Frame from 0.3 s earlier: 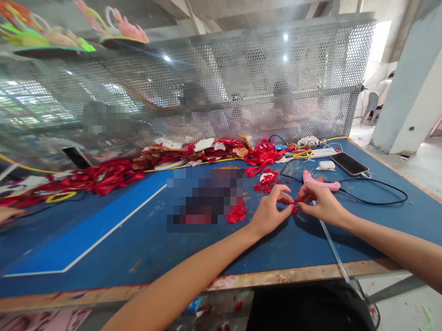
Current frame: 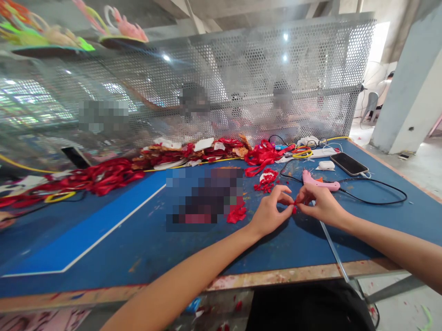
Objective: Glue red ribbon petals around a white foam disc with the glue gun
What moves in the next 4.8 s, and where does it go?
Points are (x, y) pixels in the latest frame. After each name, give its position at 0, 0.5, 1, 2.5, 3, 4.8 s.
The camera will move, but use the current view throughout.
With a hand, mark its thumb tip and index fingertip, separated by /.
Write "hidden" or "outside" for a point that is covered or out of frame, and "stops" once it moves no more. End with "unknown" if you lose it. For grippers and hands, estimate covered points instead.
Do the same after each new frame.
red ribbon petal: (295, 204) (295, 205) (296, 204) (261, 180) (258, 177) hidden
left hand: (292, 207)/(291, 195) (292, 208)/(293, 197) (295, 208)/(291, 197) (261, 182)/(259, 185) (256, 177)/(251, 169) (284, 221)/(295, 207)
right hand: (299, 207)/(300, 203) (302, 208)/(300, 210) (302, 206)/(300, 207) (303, 206)/(296, 207) (302, 206)/(298, 209) (339, 192)/(325, 190)

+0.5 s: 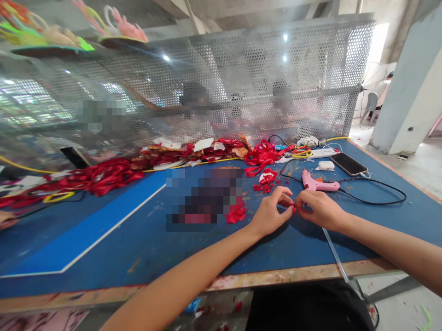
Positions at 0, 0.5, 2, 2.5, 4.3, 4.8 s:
red ribbon petal: (294, 205) (295, 204) (260, 180) (257, 178) hidden hidden
left hand: (292, 208)/(292, 197) (294, 209)/(291, 198) (261, 182)/(259, 185) (256, 177)/(250, 169) (284, 221)/(294, 207) (276, 210)/(288, 214)
right hand: (302, 208)/(300, 211) (302, 206)/(300, 207) (303, 206)/(296, 207) (302, 206)/(297, 209) (339, 192)/(324, 190) (335, 182)/(323, 181)

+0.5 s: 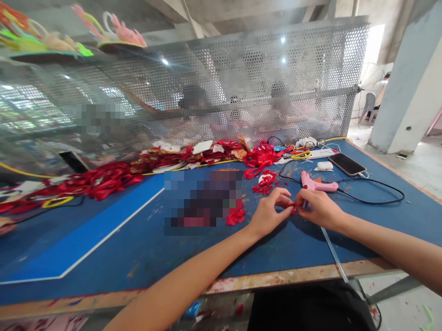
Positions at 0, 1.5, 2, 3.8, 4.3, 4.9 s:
red ribbon petal: (294, 205) (259, 182) (256, 179) hidden hidden hidden
red ribbon petal: hidden hidden hidden hidden (284, 204) (280, 194)
left hand: (293, 209)/(290, 198) (259, 183)/(258, 187) (255, 178)/(249, 171) (283, 222)/(293, 208) (275, 211)/(287, 215) (276, 190)/(280, 194)
right hand: (301, 207)/(299, 208) (302, 206)/(295, 208) (301, 207)/(296, 210) (338, 192)/(323, 191) (334, 182)/(322, 182) (320, 197)/(311, 191)

